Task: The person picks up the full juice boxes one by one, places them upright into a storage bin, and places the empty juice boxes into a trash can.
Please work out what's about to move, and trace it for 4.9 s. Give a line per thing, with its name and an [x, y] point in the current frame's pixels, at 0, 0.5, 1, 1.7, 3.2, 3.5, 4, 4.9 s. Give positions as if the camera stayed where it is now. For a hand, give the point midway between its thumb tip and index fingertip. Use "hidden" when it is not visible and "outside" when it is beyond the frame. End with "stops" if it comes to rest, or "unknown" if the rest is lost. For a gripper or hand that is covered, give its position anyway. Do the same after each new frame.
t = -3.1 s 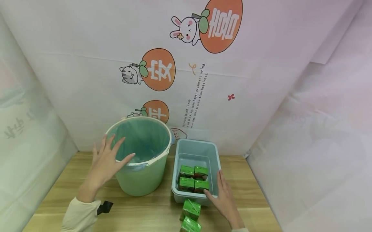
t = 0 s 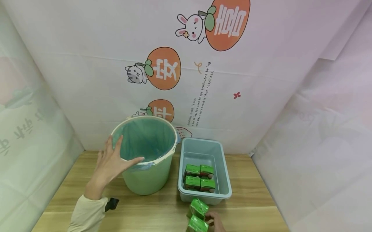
green juice box: [197, 226] [199, 225] [200, 225] [190, 196] [152, 151] [134, 158] hidden hidden

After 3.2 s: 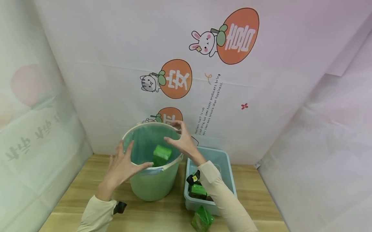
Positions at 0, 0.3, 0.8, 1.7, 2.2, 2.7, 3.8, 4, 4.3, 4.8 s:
green juice box: [162, 156] [144, 161] hidden hidden hidden hidden hidden hidden hidden hidden
right hand: [172, 131] [175, 135] [188, 151] [196, 187] [199, 204] [201, 216] [207, 219] [207, 219] [208, 219] [211, 218]

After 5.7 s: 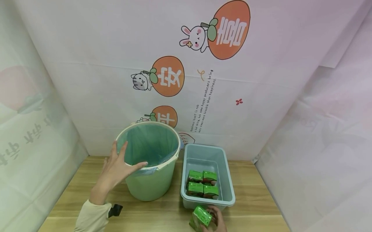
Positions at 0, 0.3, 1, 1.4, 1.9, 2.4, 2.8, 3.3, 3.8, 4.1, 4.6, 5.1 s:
green juice box: [201, 218] [200, 219] [200, 220] [199, 222] [198, 217] [195, 186] [190, 162] [171, 142] [157, 138] hidden hidden hidden
right hand: [208, 215] [208, 215] [207, 216] [208, 218] [205, 212] [202, 181] [197, 155] [179, 134] [166, 127] [170, 124] [172, 130] unknown

